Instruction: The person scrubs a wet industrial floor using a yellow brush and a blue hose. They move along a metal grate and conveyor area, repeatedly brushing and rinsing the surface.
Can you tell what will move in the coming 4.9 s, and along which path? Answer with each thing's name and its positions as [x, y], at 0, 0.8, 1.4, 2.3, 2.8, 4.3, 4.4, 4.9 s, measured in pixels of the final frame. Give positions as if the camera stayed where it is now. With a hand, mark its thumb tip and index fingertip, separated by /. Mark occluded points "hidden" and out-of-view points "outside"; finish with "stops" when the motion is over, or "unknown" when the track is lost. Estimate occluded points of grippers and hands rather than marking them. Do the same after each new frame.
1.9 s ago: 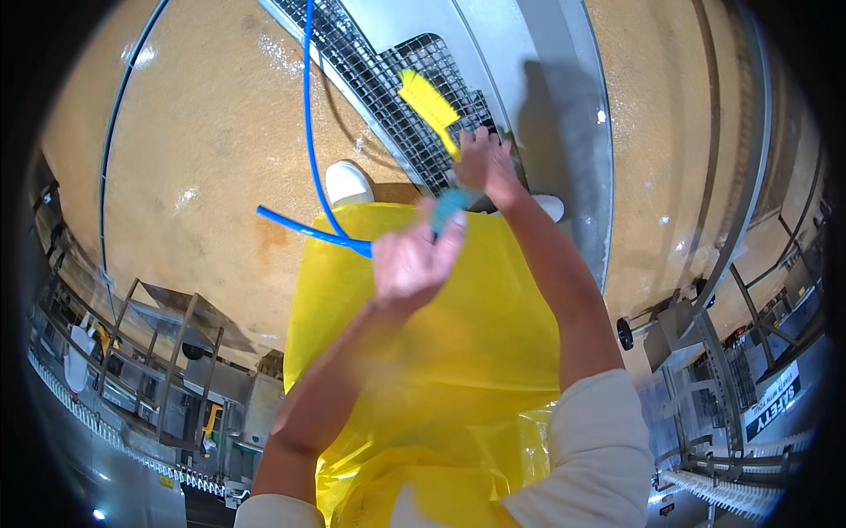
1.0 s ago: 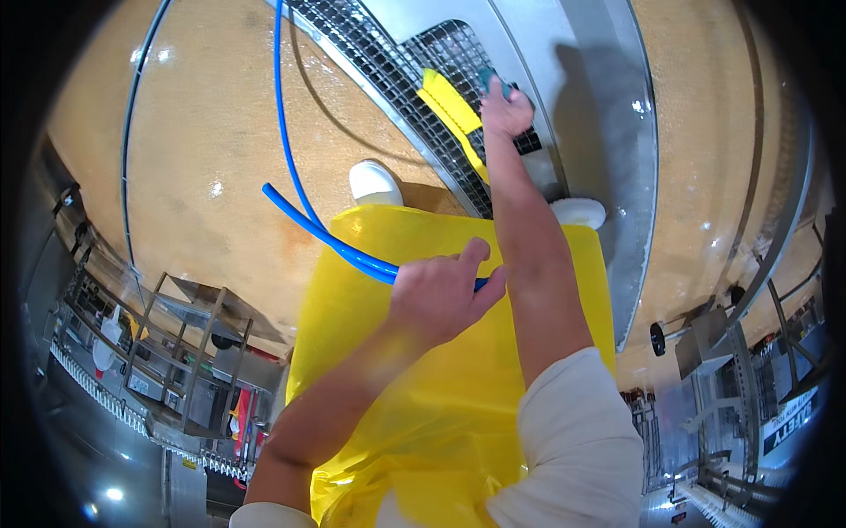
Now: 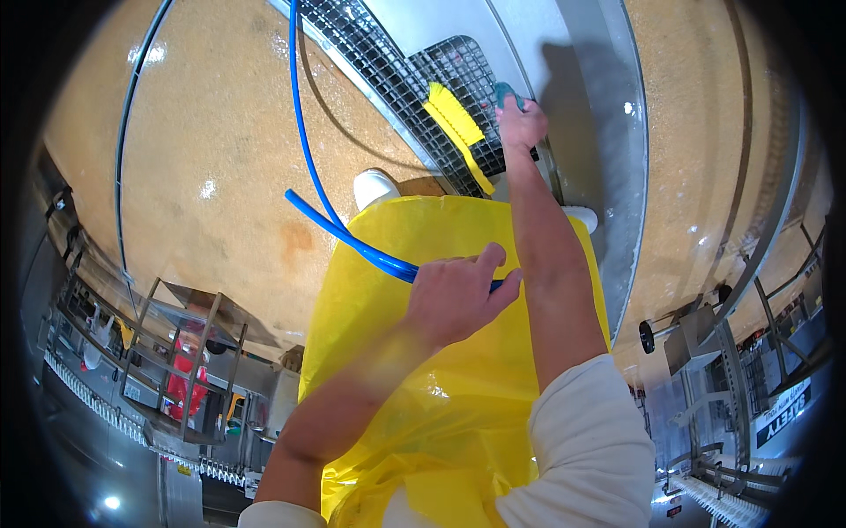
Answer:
yellow scrub brush: [459, 128] [459, 128] [462, 134] [630, 212] [635, 205] [617, 281] [628, 276] [623, 188]
blue hose: [336, 222] [339, 227] [354, 226] [394, 220] [406, 200] [407, 187] [402, 189] [505, 304]
green scouring pad: [508, 96] [533, 131] [505, 269] [540, 303] [561, 308] [541, 330] [543, 333] [553, 364]
left hand: [514, 279]/[492, 267] [513, 289]/[492, 270] [504, 278]/[490, 268] [536, 308]/[525, 298] [555, 318]/[545, 303] [536, 336]/[525, 323] [536, 340]/[528, 325] [549, 362]/[544, 362]
right hand: [506, 96]/[505, 104] [530, 123]/[526, 132] [474, 190]/[494, 176] [622, 230]/[627, 230] [633, 222]/[638, 216] [611, 281]/[612, 285] [616, 274]/[617, 279] [607, 207]/[605, 208]

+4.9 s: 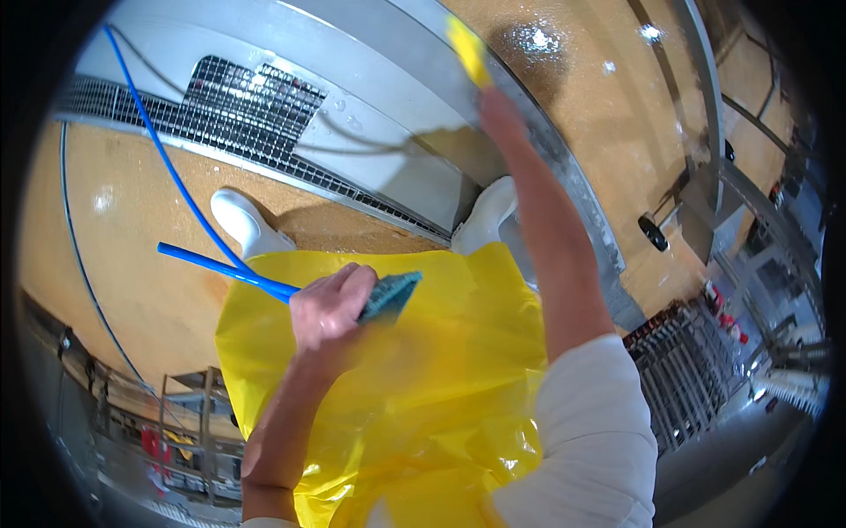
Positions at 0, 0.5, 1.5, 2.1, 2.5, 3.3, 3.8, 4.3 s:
yellow scrub brush: [473, 63] [510, 106] [577, 204] [472, 183] [457, 139] [474, 119] [453, 117] [358, 145]
blue hose: [211, 232] [370, 212] [393, 254] [372, 297] [364, 298] [346, 308] [351, 307] [335, 320]
green scouring pad: [390, 296] [505, 307] [526, 295] [503, 303] [488, 307] [454, 315] [465, 321] [424, 317]
left hand: [383, 295]/[363, 295] [500, 312]/[492, 312] [521, 305]/[514, 292] [498, 310]/[482, 305] [483, 320]/[469, 310] [454, 324]/[440, 316] [458, 330]/[445, 320] [429, 325]/[414, 322]
right hand: [477, 96]/[483, 101] [520, 134]/[518, 131] [579, 210]/[575, 227] [492, 189]/[504, 186] [479, 146]/[494, 144] [493, 134]/[514, 139] [477, 131]/[501, 148] [370, 154]/[390, 160]

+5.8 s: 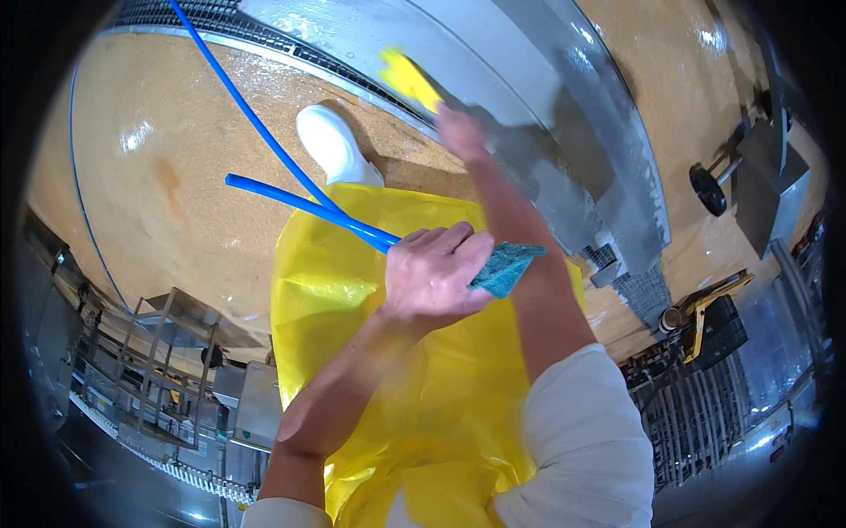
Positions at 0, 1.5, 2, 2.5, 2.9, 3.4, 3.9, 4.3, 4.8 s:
yellow scrub brush: [419, 87] [610, 125] [638, 145] [636, 133] [599, 76] [613, 114] [637, 187] [637, 233] [651, 217]
blue hose: [312, 189] [437, 74] [507, 140] [539, 164] [528, 152] [556, 160] [572, 179] [566, 189] [610, 249]
green scouring pad: [505, 268] [594, 233] [616, 220] [624, 240] [615, 232] [609, 235] [633, 270] [617, 273] [607, 269]
left hand: [488, 271]/[477, 254] [587, 237]/[583, 221] [602, 221]/[604, 211] [614, 245]/[618, 233] [607, 238]/[608, 225] [608, 241]/[601, 234] [622, 269]/[628, 259] [608, 273]/[611, 267] [613, 272]/[601, 266]
right hand: [442, 106]/[443, 117] [608, 140]/[601, 148] [641, 165]/[643, 171] [646, 152]/[645, 154] [607, 97]/[607, 104] [621, 140]/[616, 149] [632, 208]/[627, 209] [628, 232]/[621, 233] [646, 225]/[636, 233]

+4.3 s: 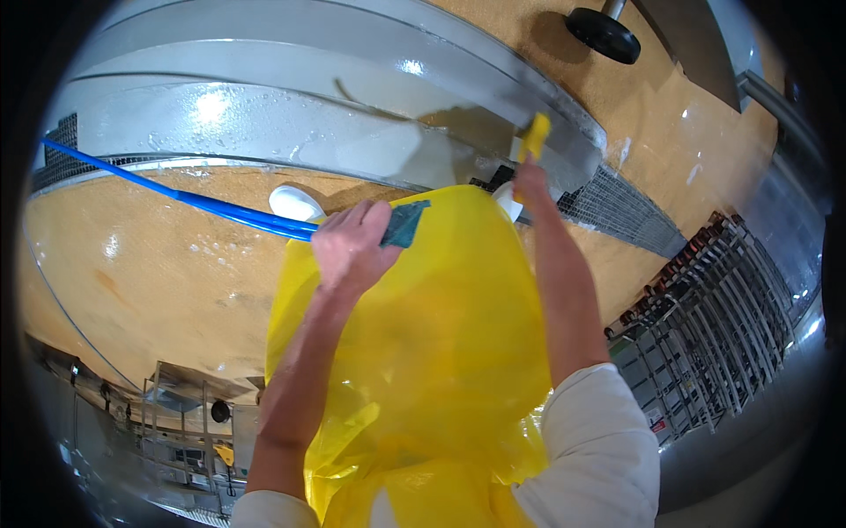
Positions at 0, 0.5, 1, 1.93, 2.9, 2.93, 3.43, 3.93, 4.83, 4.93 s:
yellow scrub brush: [533, 145] [548, 117] [577, 134] [590, 164] [599, 185] [594, 185] [565, 152] [568, 157] [609, 167] [582, 160]
blue hose: [178, 195] [234, 227] [290, 209] [305, 182] [307, 176] [304, 174] [263, 181] [249, 198] [309, 166] [316, 174]
green scouring pad: [404, 223] [385, 224] [387, 215] [389, 199] [383, 197] [385, 197] [400, 206] [401, 217] [374, 181] [376, 179]
left hand: [391, 228]/[379, 221] [397, 225]/[373, 225] [394, 211]/[375, 215] [392, 193]/[379, 206] [391, 189]/[372, 199] [393, 190]/[374, 200] [407, 201]/[386, 195] [410, 216]/[388, 212] [382, 179]/[365, 193] [385, 176]/[368, 189]
right hand: [515, 149]/[513, 154] [540, 129]/[539, 145] [576, 152]/[576, 156] [582, 169]/[571, 185] [599, 189]/[593, 207] [594, 187]/[587, 203] [539, 156]/[525, 167] [537, 155]/[525, 168] [582, 177]/[570, 186] [576, 173]/[561, 184]

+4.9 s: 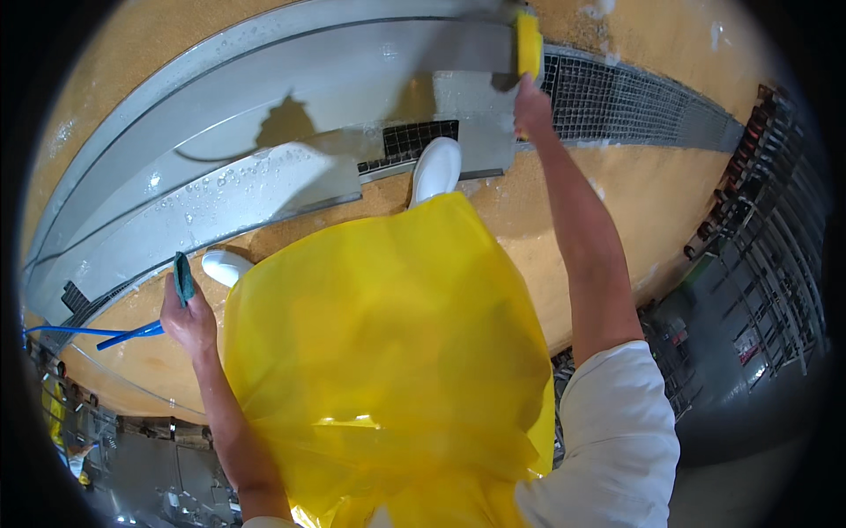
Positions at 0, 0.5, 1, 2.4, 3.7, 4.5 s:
yellow scrub brush: [529, 55] [464, 131] [463, 156] [314, 168] [268, 152] [217, 158]
blue hose: [116, 334] [111, 335] [107, 333] [106, 349] [125, 372] [134, 371]
green scouring pad: [182, 277] [192, 266] [188, 276] [195, 285] [192, 340] [195, 351]
left hand: [184, 273]/[187, 286] [193, 266]/[192, 271] [187, 276]/[188, 276] [198, 289]/[196, 293] [195, 341]/[189, 340] [202, 357]/[184, 348]
right hand: [528, 78]/[516, 102] [477, 146]/[449, 156] [464, 175]/[444, 192] [319, 195]/[331, 208] [285, 167]/[313, 157] [247, 176]/[265, 156]

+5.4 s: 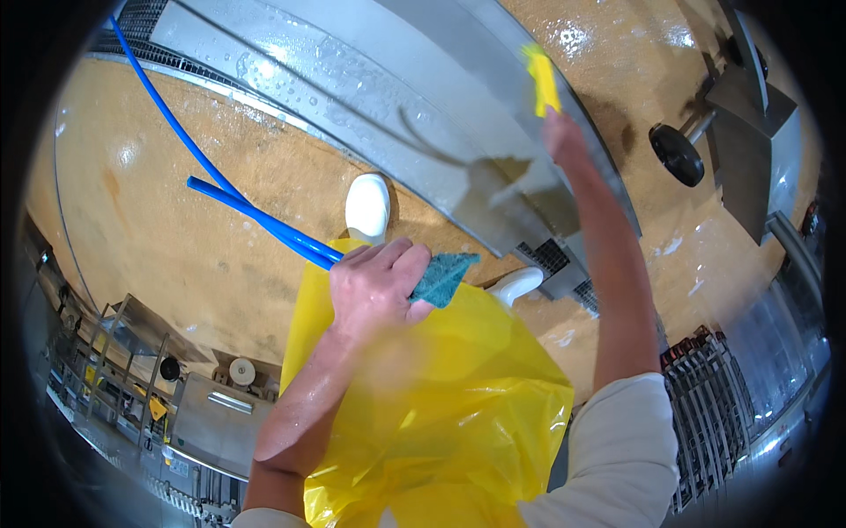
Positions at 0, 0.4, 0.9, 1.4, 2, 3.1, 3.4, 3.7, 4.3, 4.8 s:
yellow scrub brush: [545, 88] [591, 158] [553, 69] [602, 193] [513, 40] [484, 83] [437, 55] [514, 121] [570, 183] [624, 254]
blue hose: [227, 186] [240, 188] [239, 190] [232, 185] [252, 181] [272, 170] [276, 171] [260, 184] [390, 196] [459, 229]
green scouring pad: [443, 277] [454, 285] [461, 276] [466, 276] [460, 278] [484, 270] [488, 272] [466, 265] [466, 265] [481, 257]
left hand: [421, 285]/[413, 264] [439, 292]/[425, 274] [448, 291]/[430, 274] [455, 283]/[437, 263] [456, 285]/[428, 267] [476, 283]/[461, 259] [481, 278]/[464, 260] [462, 265]/[436, 261] [473, 265]/[453, 263] [487, 260]/[469, 266]
right hand: [544, 106]/[550, 114] [594, 159]/[595, 166] [566, 101]/[579, 109] [592, 191]/[596, 197] [526, 80]/[538, 51] [469, 113]/[470, 118] [433, 90]/[429, 97] [478, 143]/[472, 141] [556, 210]/[556, 209] [614, 245]/[604, 252]

